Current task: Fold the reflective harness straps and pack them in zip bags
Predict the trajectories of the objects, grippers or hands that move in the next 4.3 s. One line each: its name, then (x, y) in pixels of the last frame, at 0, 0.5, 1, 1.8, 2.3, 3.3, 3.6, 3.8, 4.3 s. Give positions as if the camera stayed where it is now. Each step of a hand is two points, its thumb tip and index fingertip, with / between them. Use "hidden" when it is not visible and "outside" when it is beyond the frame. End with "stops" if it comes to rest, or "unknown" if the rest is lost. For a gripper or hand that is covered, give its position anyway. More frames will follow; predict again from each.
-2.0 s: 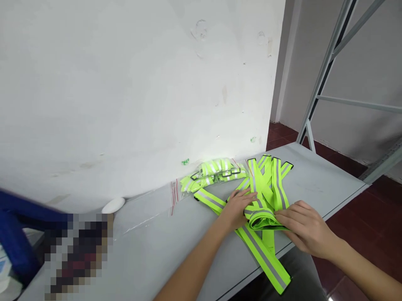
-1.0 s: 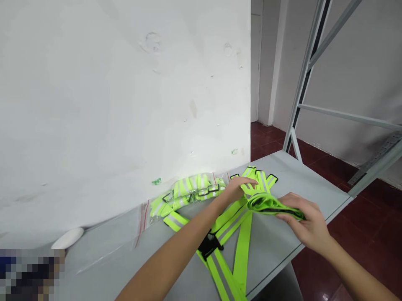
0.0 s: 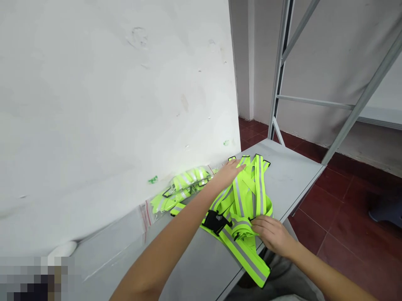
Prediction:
neon yellow reflective harness: (249, 205) (248, 201) (249, 194) (247, 195) (246, 195) (248, 181) (252, 171) (254, 173) (230, 197)
left hand: (235, 172)/(247, 166) (259, 207)/(263, 199) (243, 191)/(241, 183) (244, 202)/(243, 194) (246, 205)/(245, 198) (244, 200)/(234, 173) (255, 193)/(261, 184) (262, 196)/(266, 186) (217, 223)/(226, 211)
right hand: (259, 232)/(250, 230) (253, 221)/(253, 209) (248, 198)/(250, 193) (247, 194)/(249, 192) (249, 202)/(252, 193) (257, 174)/(259, 169) (259, 153)/(261, 153) (261, 147)/(262, 149) (261, 159)/(262, 158)

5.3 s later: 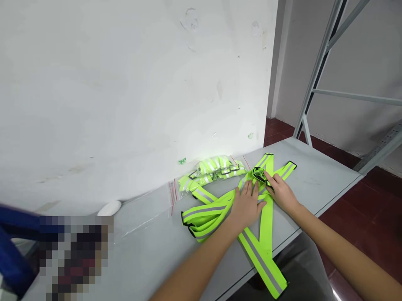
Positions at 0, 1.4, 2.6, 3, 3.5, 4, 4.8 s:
neon yellow reflective harness: (227, 205) (241, 194) (240, 208) (236, 207) (231, 202) (231, 208) (233, 203)
left hand: (265, 201)/(259, 183) (243, 175)/(251, 184) (247, 176)/(247, 177) (247, 172)/(248, 175) (244, 183)/(246, 182) (237, 168)/(243, 173) (249, 191)/(250, 184)
right hand: (269, 186)/(262, 172) (264, 181)/(257, 176) (250, 182)/(252, 161) (247, 188)/(245, 180) (252, 173)/(245, 167) (245, 185)/(233, 165) (248, 182)/(246, 179)

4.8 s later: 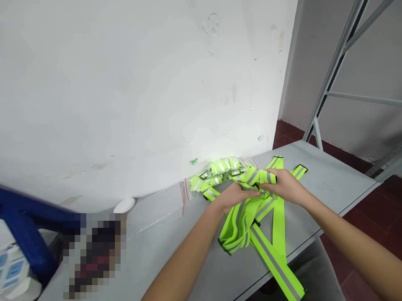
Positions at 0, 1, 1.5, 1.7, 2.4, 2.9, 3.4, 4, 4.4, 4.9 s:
neon yellow reflective harness: (246, 205) (223, 220) (219, 200) (218, 192) (228, 189) (228, 189) (232, 192) (234, 190) (232, 198) (219, 204)
left hand: (263, 193)/(263, 186) (225, 214)/(226, 203) (223, 203)/(222, 195) (221, 200)/(210, 189) (227, 207)/(215, 202) (208, 200)/(203, 207) (234, 211)/(225, 193) (219, 212)/(223, 202) (237, 218)/(216, 185) (214, 195)/(202, 195)
right hand: (261, 184)/(259, 181) (234, 208)/(222, 187) (226, 199)/(220, 191) (225, 193)/(224, 184) (232, 188)/(233, 186) (240, 180)/(237, 185) (241, 181)/(234, 186) (238, 183)/(240, 185) (235, 189)/(233, 191) (220, 223)/(224, 189)

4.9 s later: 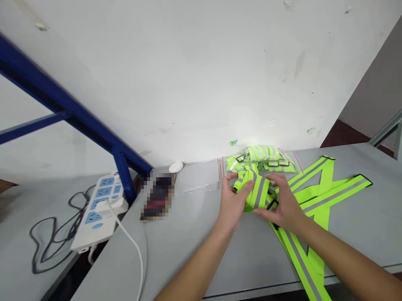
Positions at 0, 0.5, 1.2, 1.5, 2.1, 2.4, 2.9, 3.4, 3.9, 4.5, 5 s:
neon yellow reflective harness: (256, 190) (270, 183) (276, 170) (277, 173) (276, 178) (269, 179) (282, 180) (272, 178) (266, 192) (252, 186) (266, 181)
left hand: (253, 180)/(239, 175) (262, 190)/(253, 168) (241, 178)/(236, 190) (262, 194)/(255, 178) (251, 179)/(250, 181) (266, 193)/(267, 198) (253, 193)/(251, 178) (229, 178)/(222, 180) (239, 198)/(245, 172) (226, 192)/(229, 207) (264, 209)/(262, 203)
right hand: (254, 209)/(264, 177) (272, 190)/(268, 174) (294, 167)/(290, 166) (291, 170)/(287, 170) (280, 179)/(274, 178) (280, 184)/(272, 179) (298, 182)/(288, 178) (290, 184)/(284, 185) (283, 208)/(268, 192) (282, 184)/(280, 167) (293, 170)/(292, 160)

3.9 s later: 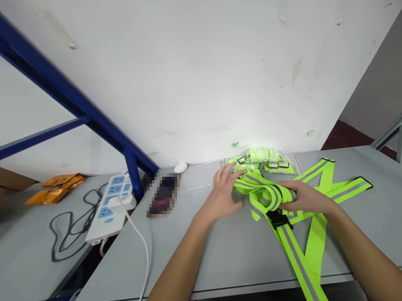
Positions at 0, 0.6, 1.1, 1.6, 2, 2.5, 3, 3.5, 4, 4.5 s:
neon yellow reflective harness: (264, 191) (250, 185) (265, 181) (267, 185) (270, 188) (286, 195) (276, 200) stops
left hand: (239, 197)/(244, 172) (225, 190)/(228, 204) (261, 207)/(260, 202) (259, 211)/(256, 204) (250, 209)/(242, 205) (296, 210)/(287, 187) (293, 209)/(291, 191) (292, 209)/(292, 192) (295, 209)/(296, 192) (316, 199)/(312, 196)
right hand: (280, 207)/(266, 192) (280, 184)/(279, 168) (290, 171)/(290, 161) (299, 164)/(303, 157) (307, 165)/(309, 158) (331, 183)/(335, 173) (324, 192)/(318, 174) (324, 186)/(312, 184) (321, 194)/(316, 193) (322, 191)/(321, 191)

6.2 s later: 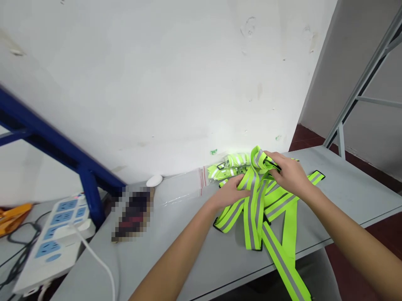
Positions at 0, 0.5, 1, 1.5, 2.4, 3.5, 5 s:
neon yellow reflective harness: (254, 191) (260, 205) (238, 210) (236, 207) (232, 196) (236, 190) (240, 186)
left hand: (256, 192)/(257, 176) (264, 200)/(268, 191) unknown
right hand: (274, 169)/(262, 151) (268, 171)/(248, 159) (246, 191)/(227, 175) (244, 195)/(240, 175) (249, 199)/(233, 190) (244, 200)/(238, 201) (252, 161)/(249, 162)

